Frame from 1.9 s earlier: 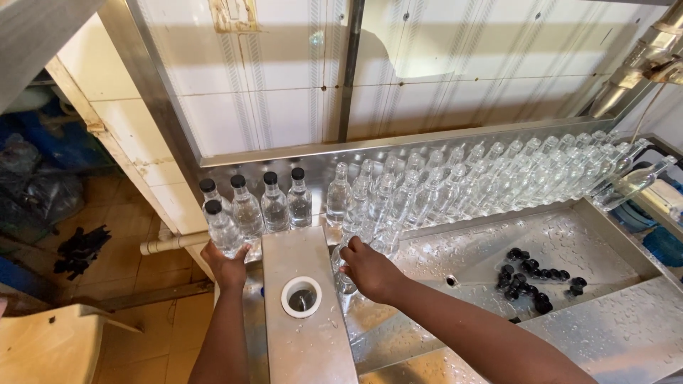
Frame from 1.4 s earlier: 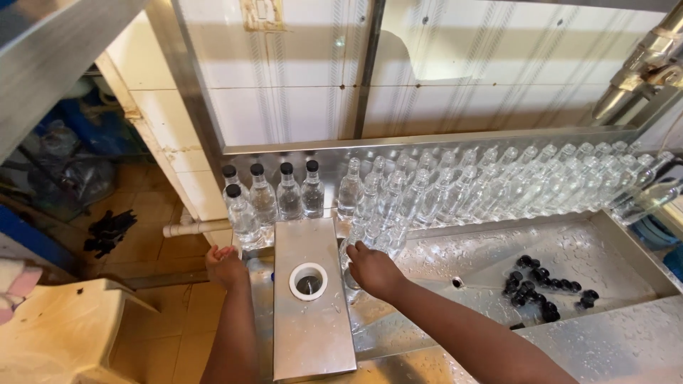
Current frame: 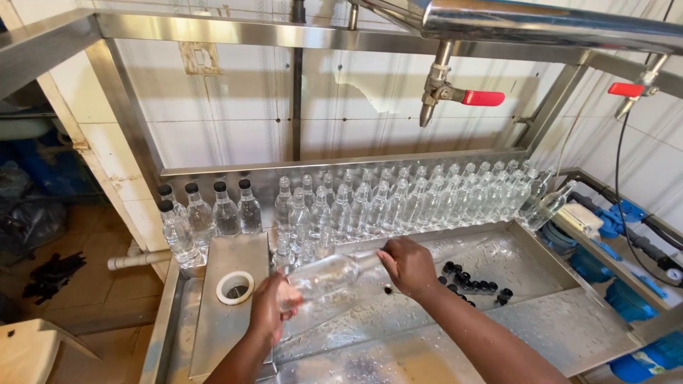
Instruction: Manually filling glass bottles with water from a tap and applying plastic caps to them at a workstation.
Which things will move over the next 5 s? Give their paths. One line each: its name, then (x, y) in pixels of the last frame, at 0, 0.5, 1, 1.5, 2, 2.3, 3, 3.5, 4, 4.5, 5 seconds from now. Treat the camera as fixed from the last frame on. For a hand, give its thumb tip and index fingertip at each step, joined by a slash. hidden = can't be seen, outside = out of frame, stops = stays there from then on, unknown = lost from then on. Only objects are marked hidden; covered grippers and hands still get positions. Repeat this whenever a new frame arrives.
clear glass bottle: (326, 276) (328, 291) (353, 334) (307, 270) (179, 270) (178, 269) (178, 277) (184, 269) stops
clear glass bottle: hidden hidden hidden hidden hidden hidden hidden (304, 283) (304, 285) (320, 289) (323, 284)
black plastic cap: hidden (386, 279) (394, 326) (315, 249) (159, 257) (166, 255) (168, 248) (173, 244) stops
black plastic cap: hidden hidden hidden hidden hidden hidden (396, 307) (393, 296) (389, 281) (383, 262) (380, 266)
left hand: (280, 274)/(288, 273) (287, 278)/(294, 285) (335, 367)/(331, 349) (329, 287)/(299, 251) (195, 273)/(162, 267) (197, 284)/(171, 275) (196, 298)/(163, 296) (232, 302)/(216, 298) (257, 296)/(249, 291) (278, 277)/(291, 283) (281, 286)/(285, 284)
right hand: (380, 251)/(384, 258) (390, 275)/(390, 272) (389, 313)/(386, 327) (312, 259)/(314, 245) (412, 302)/(418, 305) (468, 311)/(465, 314) (391, 299)/(391, 311) (301, 242)/(308, 242) (302, 270)/(306, 267) (375, 259)/(375, 260) (390, 251)/(366, 254)

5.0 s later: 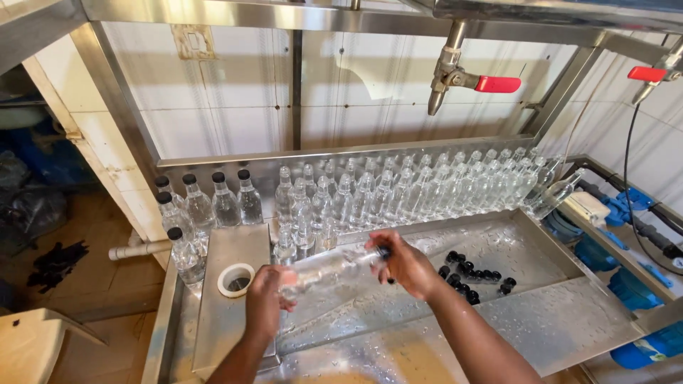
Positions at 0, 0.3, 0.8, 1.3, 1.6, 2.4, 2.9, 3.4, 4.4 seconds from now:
clear glass bottle: (326, 271) (315, 277) (322, 286) (337, 285) (336, 270) (142, 311) (182, 292) (188, 287) (180, 283)
clear glass bottle: (285, 247) (285, 247) (285, 247) (285, 247) (285, 247) (285, 247) (285, 247) (281, 256) (341, 281)
black plastic cap: (383, 252) (368, 269) (373, 278) (382, 262) (349, 248) (116, 300) (170, 276) (175, 266) (167, 264)
left hand: (284, 273)/(288, 270) (273, 267)/(276, 268) (293, 285)/(294, 279) (319, 325)/(325, 302) (350, 286)/(328, 244) (168, 316)/(128, 325) (203, 300)/(173, 286) (193, 299)/(162, 305) (305, 287)/(299, 274)
right hand: (394, 237)/(368, 240) (372, 257)/(360, 267) (378, 268)/(381, 282) (383, 245)/(381, 266) (339, 258)/(344, 244) (464, 314)/(468, 312) (390, 268)/(395, 264) (273, 233)/(282, 230) (391, 237)/(365, 249)

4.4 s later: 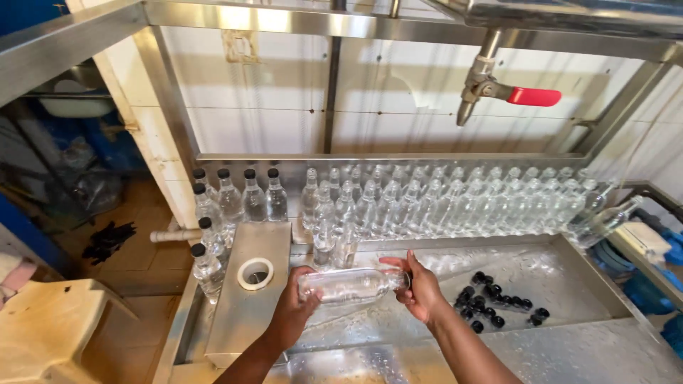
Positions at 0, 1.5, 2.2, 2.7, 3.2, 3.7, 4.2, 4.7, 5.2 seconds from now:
clear glass bottle: (347, 286) (334, 306) (343, 282) (276, 292) (222, 299) (177, 305) (194, 293) (198, 287) (198, 287)
clear glass bottle: (346, 247) (346, 247) (346, 247) (346, 247) (346, 247) (346, 247) (346, 247) (333, 257) (340, 282)
black plastic cap: (407, 279) (385, 293) (348, 233) (278, 254) (217, 274) (162, 290) (187, 272) (190, 267) (190, 267)
left hand: (318, 289)/(315, 276) (331, 336)/(323, 313) (329, 346)/(333, 325) unknown
right hand: (411, 250)/(383, 259) (387, 286)/(396, 296) (458, 258)/(466, 249) (541, 322)/(545, 309) (454, 317)/(470, 309) (438, 309)/(437, 322) (347, 224)/(353, 215) (336, 250)/(340, 253) (393, 255)/(381, 255)

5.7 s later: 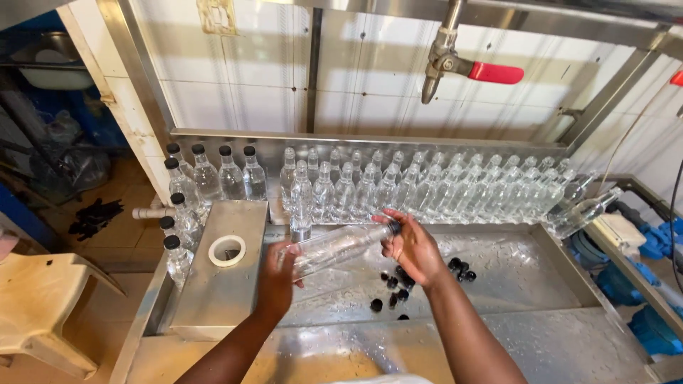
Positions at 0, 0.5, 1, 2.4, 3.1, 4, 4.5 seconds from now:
clear glass bottle: (336, 247) (337, 256) (328, 269) (134, 293) (182, 298) (164, 285) (164, 285)
clear glass bottle: (300, 219) (300, 219) (300, 219) (300, 219) (300, 219) (302, 260) (350, 271)
black plastic cap: (394, 227) (391, 249) (379, 260) (96, 286) (177, 277) (154, 266) (154, 266)
black plastic cap: hidden hidden hidden hidden hidden (340, 235) (401, 268)
left hand: (295, 249)/(296, 248) (310, 255)/(299, 244) (290, 255)/(288, 263) (179, 300)/(159, 290) (196, 325)/(181, 307) (221, 268)/(221, 262) (335, 280)/(323, 262)
right hand: (409, 214)/(384, 214) (390, 233)/(387, 249) (379, 249)/(380, 266) (390, 310)/(392, 300) (316, 208)/(321, 200) (335, 235)/(335, 230) (406, 240)/(386, 256)

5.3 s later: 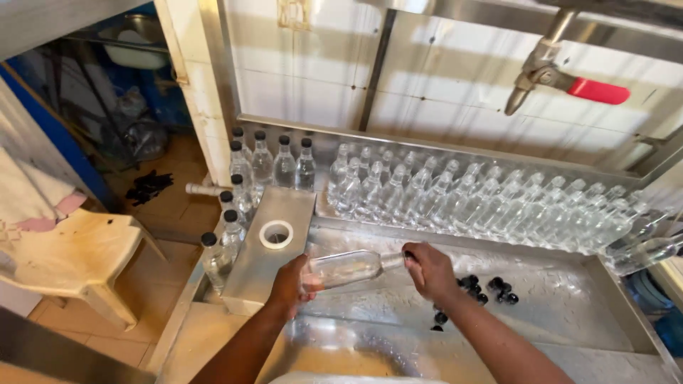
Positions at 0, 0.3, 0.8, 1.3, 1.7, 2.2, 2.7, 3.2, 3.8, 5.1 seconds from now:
clear glass bottle: (344, 269) (325, 270) (267, 277) (224, 276) (208, 278) (222, 276) (210, 278) (200, 273) stops
clear glass bottle: (348, 189) (348, 189) (348, 189) (348, 189) (348, 189) (348, 189) (348, 189) (348, 189) (345, 184) (361, 251)
black plastic cap: (409, 257) (385, 255) (321, 243) (245, 229) (199, 260) (212, 256) (201, 269) (189, 256) stops
left hand: (307, 255)/(312, 258) (289, 259)/(294, 275) (250, 300)/(233, 275) (218, 312)/(210, 299) (234, 291)/(208, 281) (244, 291)/(218, 274) (229, 281)/(194, 267) (287, 236)/(260, 221) (289, 248)/(287, 241) (325, 241)/(329, 246)
right hand: (407, 261)/(403, 249) (382, 249)/(385, 260) (327, 231)/(329, 252) (243, 230)/(250, 242) (192, 269)/(195, 260) (207, 268)/(207, 258) (337, 239)/(332, 233) (428, 313)/(442, 302) (347, 170)/(350, 164) (423, 237)/(413, 249)

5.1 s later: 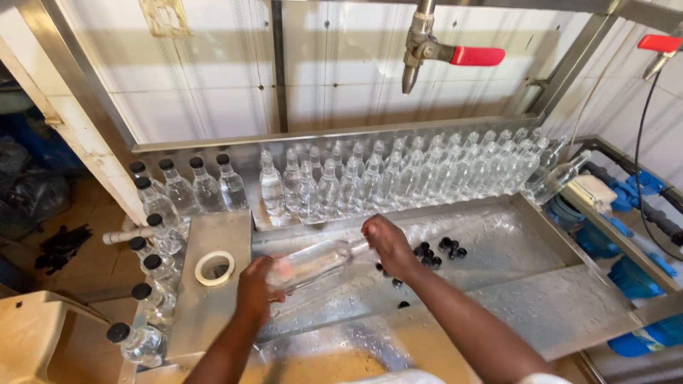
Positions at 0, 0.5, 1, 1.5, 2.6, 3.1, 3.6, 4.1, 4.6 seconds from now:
clear glass bottle: (312, 263) (315, 273) (330, 250) (225, 224) (185, 199) stops
clear glass bottle: (271, 186) (271, 186) (271, 186) (271, 186) (272, 192) (288, 232) (323, 268) (300, 278) (294, 266)
black plastic cap: (370, 239) (387, 247) (385, 210) (191, 196) (162, 160) stops
black plastic cap: hidden hidden hidden hidden hidden (305, 202) (376, 242) (368, 236) (360, 231)
left hand: (276, 260)/(283, 263) (276, 260)/(279, 265) (317, 290)/(304, 250) (263, 250)/(235, 223) (234, 275)/(225, 267) (263, 268)/(268, 271) (279, 255)/(291, 259) (267, 267)/(278, 270) (262, 266)/(274, 267)
right hand: (371, 228)/(365, 242) (383, 243)/(377, 245) (388, 202)/(385, 233) (390, 313)/(398, 299) (266, 160)/(267, 157) (305, 204)/(310, 206) (372, 225)/(371, 241) (362, 241)/(357, 248) (362, 226)/(365, 245)

